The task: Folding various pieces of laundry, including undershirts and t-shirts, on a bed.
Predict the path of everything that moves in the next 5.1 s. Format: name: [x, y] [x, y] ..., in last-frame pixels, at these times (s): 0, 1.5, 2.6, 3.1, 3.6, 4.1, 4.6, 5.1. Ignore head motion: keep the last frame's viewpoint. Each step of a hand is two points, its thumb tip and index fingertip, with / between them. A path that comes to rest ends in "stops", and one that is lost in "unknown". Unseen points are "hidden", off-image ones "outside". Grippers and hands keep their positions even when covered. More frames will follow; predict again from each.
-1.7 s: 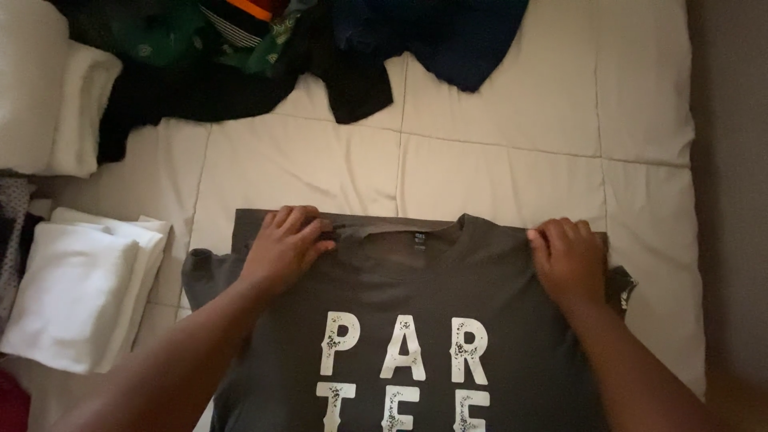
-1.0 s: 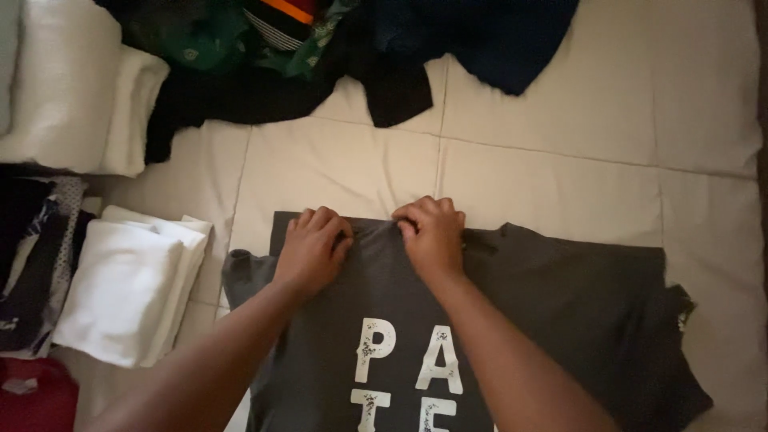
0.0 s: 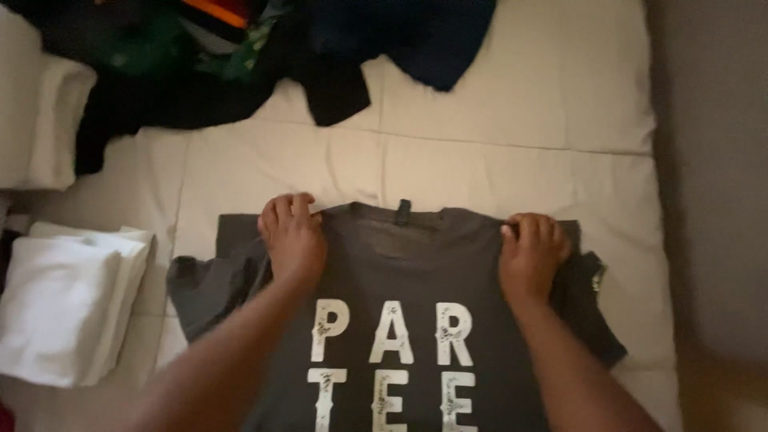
dark gray t-shirt with white print: [396, 342] [391, 329] [410, 319] [382, 319] [383, 318] [388, 316] [388, 318] [389, 340]
left hand: [323, 222]/[318, 211] [421, 392]/[418, 348] [172, 327]/[165, 317] [155, 287]/[156, 272] [174, 325]/[137, 302] [166, 348]/[174, 338] [156, 359]/[153, 368] [224, 372]/[206, 339]
right hand: [512, 231]/[519, 224] [605, 296]/[630, 300] [304, 315]/[297, 285] [200, 292]/[180, 252] [183, 276]/[173, 265] [186, 278]/[186, 268] [147, 274]/[140, 260] [259, 346]/[268, 311]

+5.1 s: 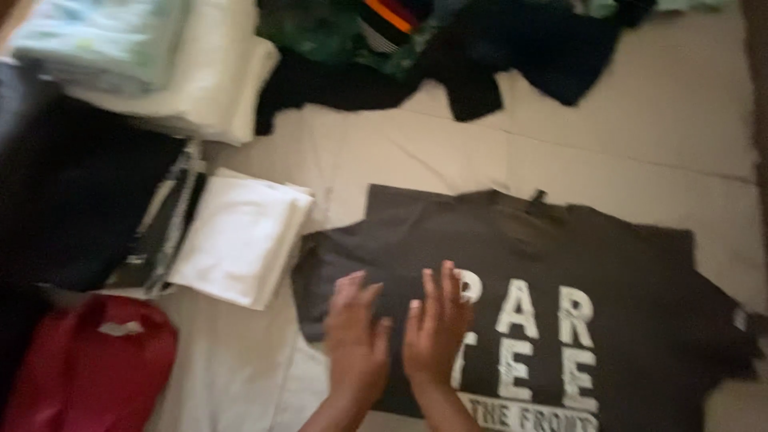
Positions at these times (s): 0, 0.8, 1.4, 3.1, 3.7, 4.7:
dark gray t-shirt with white print: [518, 314] [518, 314] [476, 322] outside [536, 327] [538, 275]
left hand: [383, 320]/[370, 287] [348, 361]/[318, 356] [310, 388]/[292, 388] [159, 363]/[180, 356] [383, 184]/[381, 190] [566, 332]/[565, 287]
right hand: [414, 302]/[427, 271] outside outside outside [755, 250]/[759, 247] [762, 360]/outside

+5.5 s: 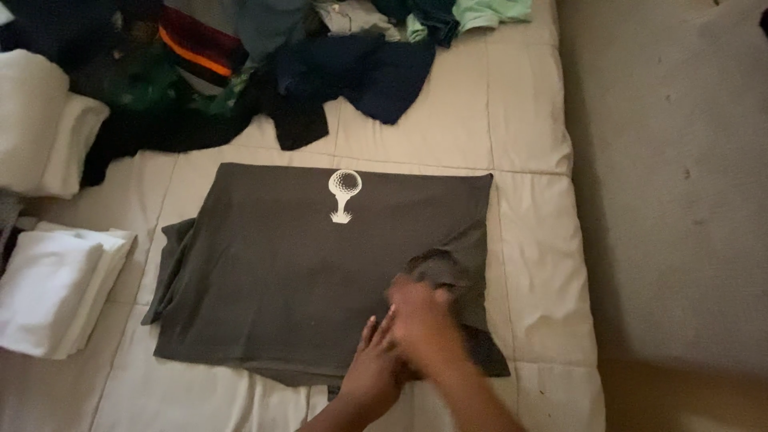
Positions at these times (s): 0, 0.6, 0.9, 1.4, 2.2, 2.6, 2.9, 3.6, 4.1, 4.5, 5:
dark gray t-shirt with white print: [334, 274] [335, 276] [333, 272] [330, 274] [332, 270] [342, 271] [332, 264] [321, 258] [323, 252] [323, 256] [300, 254]
left hand: [409, 368]/[418, 332] [443, 281]/[439, 269] [450, 240]/[445, 241] [436, 291]/[417, 264] [430, 309]/[425, 302] [425, 306]/[406, 280] [427, 323]/[414, 280] [261, 350]/[240, 307] [175, 259]/[162, 263] [160, 251]/[172, 254] [179, 264]/[195, 231]
right hand: [401, 313]/[401, 302] [483, 339]/[499, 313] [494, 342]/[497, 320] [477, 268]/[472, 247] [435, 228]/[431, 215] [437, 214]/[436, 202] [420, 248]/[431, 212] [334, 276]/[341, 232] [188, 285]/[196, 242] [195, 288]/[208, 246] [217, 274]/[222, 248]

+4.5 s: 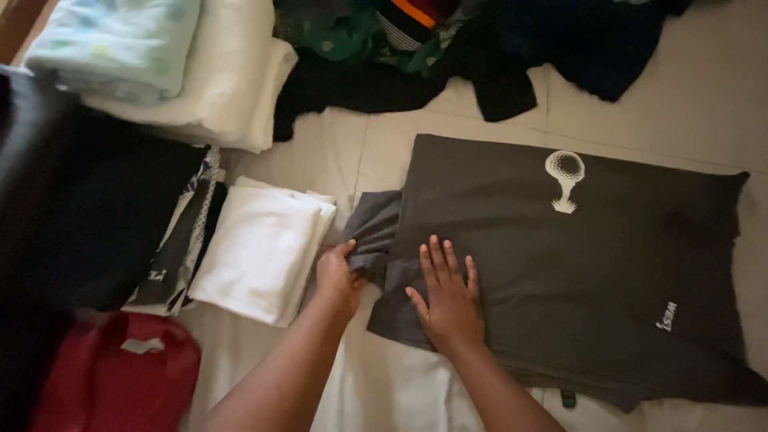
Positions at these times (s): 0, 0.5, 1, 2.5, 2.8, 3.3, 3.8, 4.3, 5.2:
dark gray t-shirt with white print: [558, 270] [569, 271] [573, 267] [571, 280] [565, 300] [535, 322] [519, 324] [542, 339] [545, 342]
left hand: [350, 242]/[354, 243] [417, 267]/[445, 233] [465, 321]/[457, 265] [428, 317]/[407, 302] [413, 335]/[397, 320] [430, 387]/[394, 363] outside outside/[630, 392] [701, 409]/[704, 388]
right hand: [408, 289]/[424, 245] [434, 278]/[437, 249] [476, 231]/[502, 210] [694, 381]/[693, 369] [695, 417]/[694, 413] outside/[633, 426] outside outside [715, 291]/[724, 292]

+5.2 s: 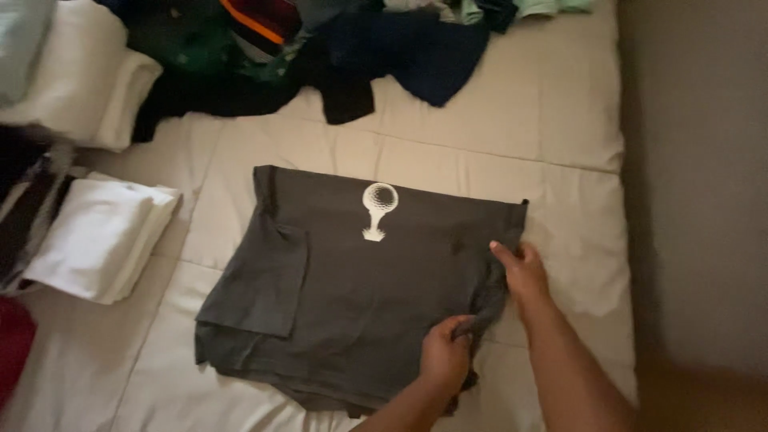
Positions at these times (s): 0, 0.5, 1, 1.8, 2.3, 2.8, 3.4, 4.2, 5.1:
dark gray t-shirt with white print: [360, 294] [329, 292] [328, 281] [329, 277] [328, 283] [319, 279] [281, 261] [277, 248] [282, 249]
left hand: [461, 338]/[471, 323] [388, 335]/[396, 319] [362, 345]/[358, 324] [405, 355]/[379, 302] [411, 343]/[402, 314] [363, 359]/[378, 312] [255, 333]/[272, 293] [221, 310]/[225, 294] [234, 306]/[220, 291]
right hand: [492, 247]/[509, 250] [404, 224]/[435, 194] [373, 234]/[388, 207] [432, 200]/[458, 178] [415, 317]/[427, 303] [405, 211]/[419, 204] [288, 157]/[306, 162] [265, 154]/[282, 151] [307, 177]/[332, 142]

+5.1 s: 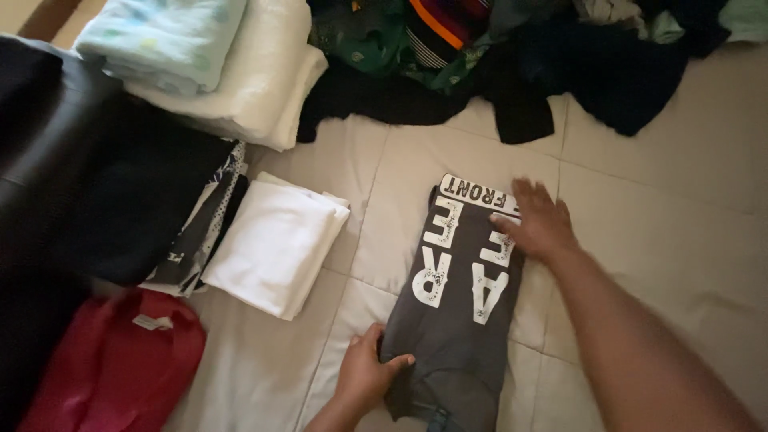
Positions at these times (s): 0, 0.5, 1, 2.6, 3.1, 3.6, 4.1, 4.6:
dark gray t-shirt with white print: [458, 300] [461, 296] [589, 138] [455, 369] [498, 330] [478, 326] [461, 364] [413, 425]
left hand: [411, 360]/[387, 336] [408, 369]/[392, 338] [394, 343]/[384, 330] outside [464, 335]/[449, 298] [436, 320]/[413, 314] [431, 371]/[422, 358] outside/[376, 396]
right hand: [487, 221]/[514, 184] [476, 216]/[484, 201] [591, 127]/[582, 100] outside [565, 303]/[548, 297] [515, 315]/[538, 289] [491, 368]/[498, 355] outside/[497, 423]

